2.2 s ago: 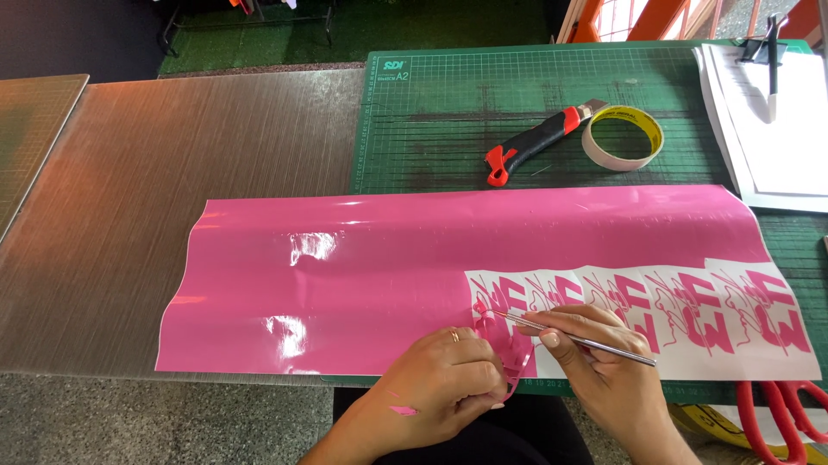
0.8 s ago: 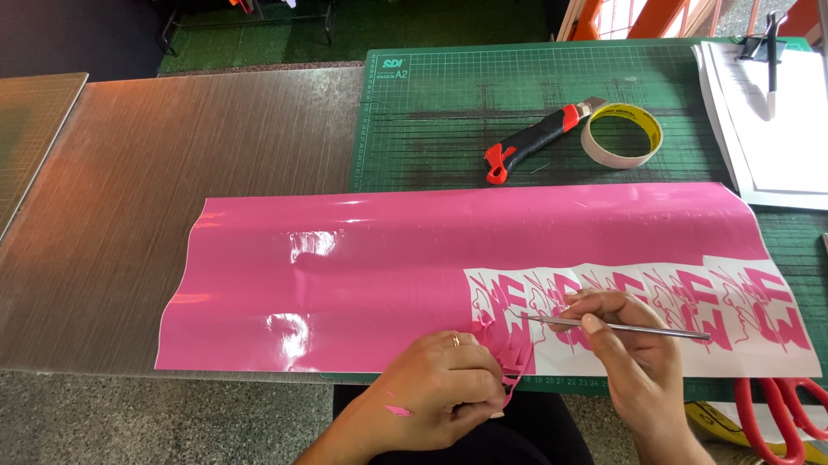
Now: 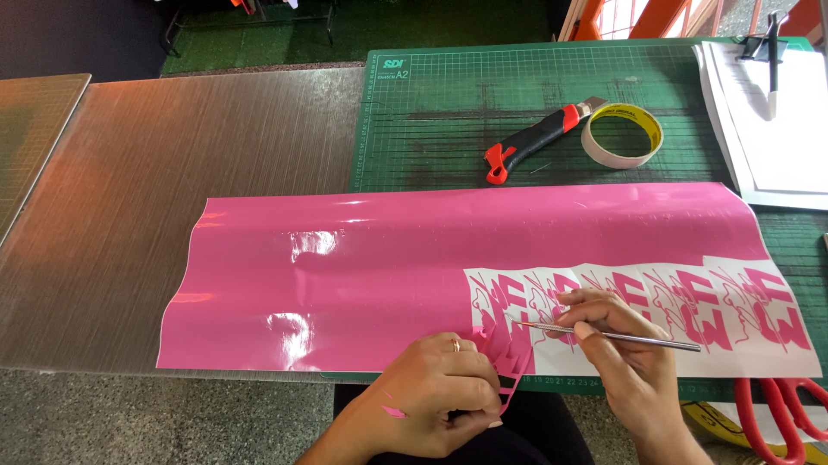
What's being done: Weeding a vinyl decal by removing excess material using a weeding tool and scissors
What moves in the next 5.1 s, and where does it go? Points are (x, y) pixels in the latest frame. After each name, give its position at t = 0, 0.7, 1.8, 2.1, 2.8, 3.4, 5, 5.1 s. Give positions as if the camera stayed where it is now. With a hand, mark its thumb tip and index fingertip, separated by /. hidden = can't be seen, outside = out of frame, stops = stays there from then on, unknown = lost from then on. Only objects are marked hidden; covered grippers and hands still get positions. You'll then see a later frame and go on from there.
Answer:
metal weeding tool: (608, 336) (602, 338) (599, 341) (599, 332) (665, 290) (661, 306) stops
red-handled scissors: (772, 411) (772, 411) (772, 411) (772, 411) (772, 411) (772, 411) (684, 420) (660, 407)
strip of excess pink vinyl: (508, 355) (510, 359) (509, 360) (509, 361) (507, 359) (506, 370) (512, 368) (515, 371)
left hand: (507, 418)/(490, 418) (506, 424)/(499, 423) (504, 434)/(501, 424) (504, 427)/(504, 419) (504, 414)/(503, 412) (499, 419)/(499, 413) (503, 419)/(507, 418) (505, 420)/(508, 419)
right hand: (581, 324)/(561, 326) (574, 328)/(555, 331) (573, 329)/(553, 333) (579, 318)/(557, 312) (667, 284)/(655, 263) (631, 277)/(656, 303) (752, 451)/(728, 395) (715, 428)/(691, 379)

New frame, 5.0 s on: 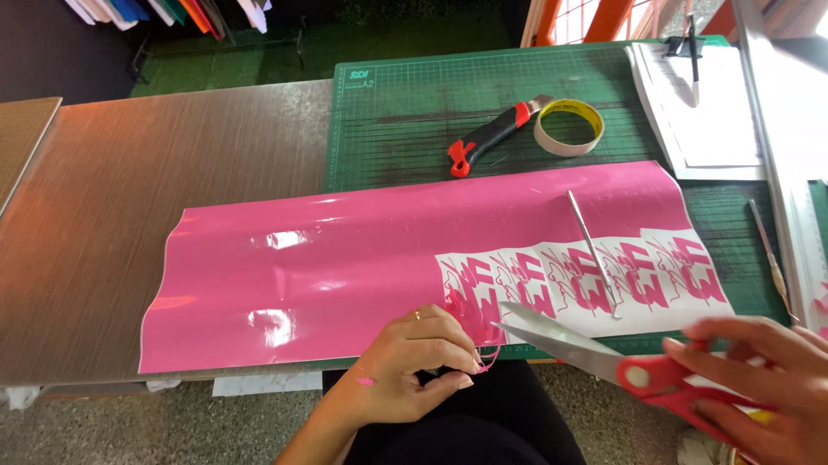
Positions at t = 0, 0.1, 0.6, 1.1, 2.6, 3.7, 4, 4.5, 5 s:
red-handled scissors: (643, 375) (617, 359) (593, 340) (589, 334) (570, 266) stops
strip of excess pink vinyl: (479, 329) (482, 331) (480, 331) (480, 331) (474, 346) (466, 355) (463, 352) (460, 348) (462, 365)
left hand: (474, 376)/(477, 374) (476, 377)/(478, 375) (476, 377)/(477, 375) (478, 380)/(477, 377) (485, 409)/(501, 403) (466, 412)/(463, 423) (459, 410)/(448, 416) (460, 396)/(436, 412) (449, 416)/(455, 418)
right hand: (706, 399)/(680, 349) (669, 377)/(644, 334) (643, 350)/(615, 324) (639, 342)/(613, 317) (558, 295)/(529, 288) (562, 293)/(540, 284) (564, 294)/(541, 265) (566, 293)/(542, 260) (564, 294)/(542, 273)

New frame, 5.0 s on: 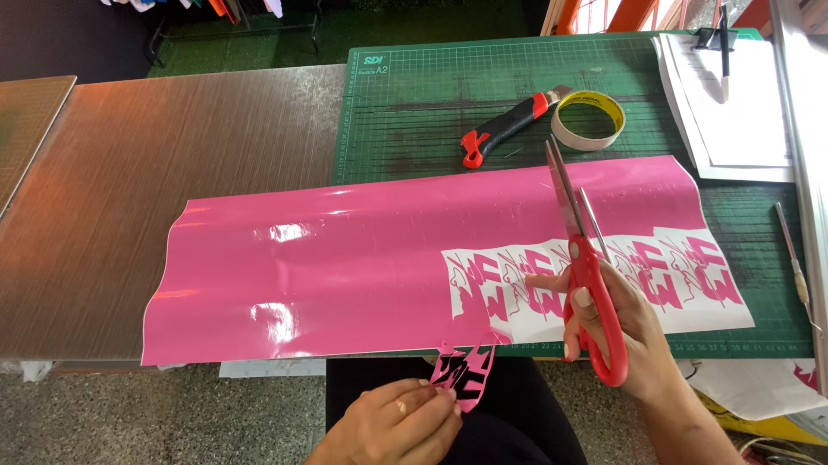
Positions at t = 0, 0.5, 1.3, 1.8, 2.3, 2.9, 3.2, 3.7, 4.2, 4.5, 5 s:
metal weeding tool: (600, 240) (600, 240) (600, 240) (587, 247) (525, 323) (471, 306) (465, 308) (491, 298) (513, 309) (522, 307) (532, 306)
red-handled scissors: (582, 264) (578, 266) (675, 142) (664, 142) stops
left hand: (450, 412)/(456, 415) (417, 422)/(429, 415) (429, 345)/(420, 295) (426, 305)/(428, 278) (425, 301)/(449, 274) (424, 300)/(448, 273) (433, 298)/(453, 275) (432, 304)/(454, 276) (430, 304)/(452, 277) (433, 302)/(457, 277) (437, 299)/(470, 281)
right hand: (575, 295)/(553, 272) (573, 295)/(554, 283) (712, 156)/(687, 130) (597, 273)/(625, 286) (517, 315)/(523, 308) (487, 313)/(497, 325) (484, 318)/(502, 331) (496, 308)/(517, 328) (504, 316)/(524, 330) (505, 319)/(527, 333) (514, 309)/(527, 312)

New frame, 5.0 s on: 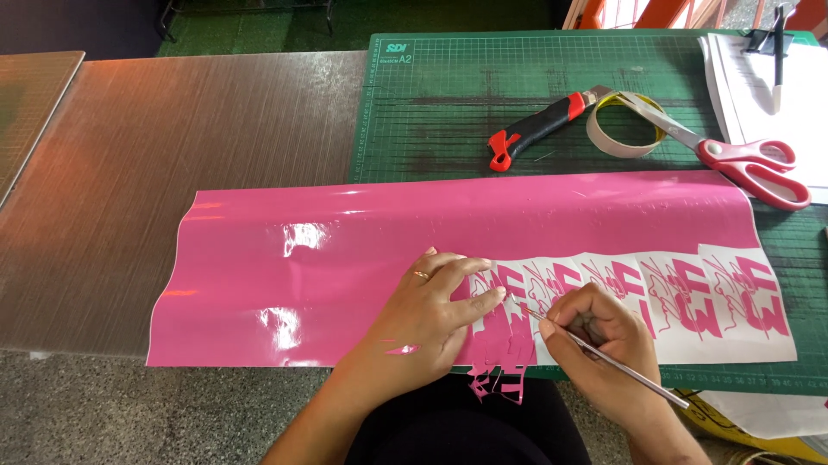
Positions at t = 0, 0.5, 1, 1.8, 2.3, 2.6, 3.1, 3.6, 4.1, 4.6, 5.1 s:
metal weeding tool: (602, 355) (607, 333) (611, 322) (603, 325) (600, 325) (604, 325) (600, 336) (598, 335) (591, 333) (586, 331) (584, 336)
left hand: (463, 312)/(500, 295) (499, 299)/(497, 303) (491, 307)/(494, 314) (497, 347)/(489, 354) (486, 354)/(487, 357) (483, 357)/(482, 358) stops
right hand: (543, 326)/(559, 331) (550, 311)/(541, 295) (551, 314)/(547, 308) (547, 318)/(539, 314) (549, 317)/(539, 314) (551, 319)/(544, 317) (547, 330)/(538, 328) (547, 329)/(537, 329) (544, 331)/(533, 329) (540, 328)/(529, 325) (537, 331)/(524, 327)

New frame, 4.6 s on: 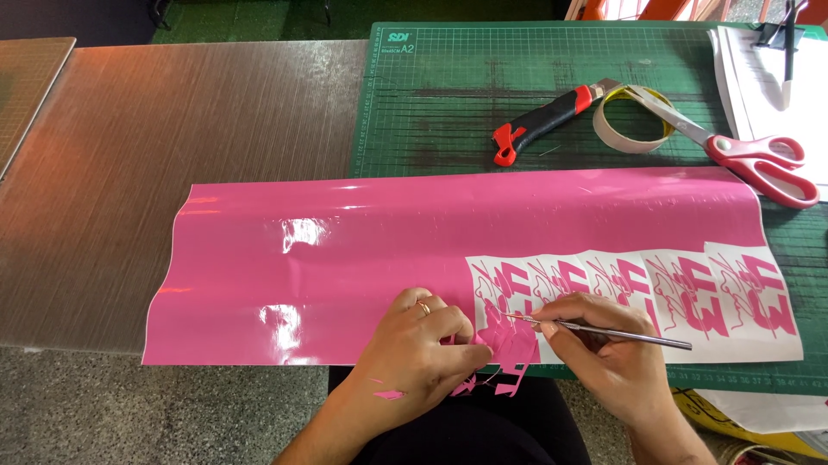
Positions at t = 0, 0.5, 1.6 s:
metal weeding tool: (598, 331) (597, 336) (618, 338)
right hand: (544, 325)/(532, 322) (541, 328)/(528, 323) (561, 335)/(547, 336)

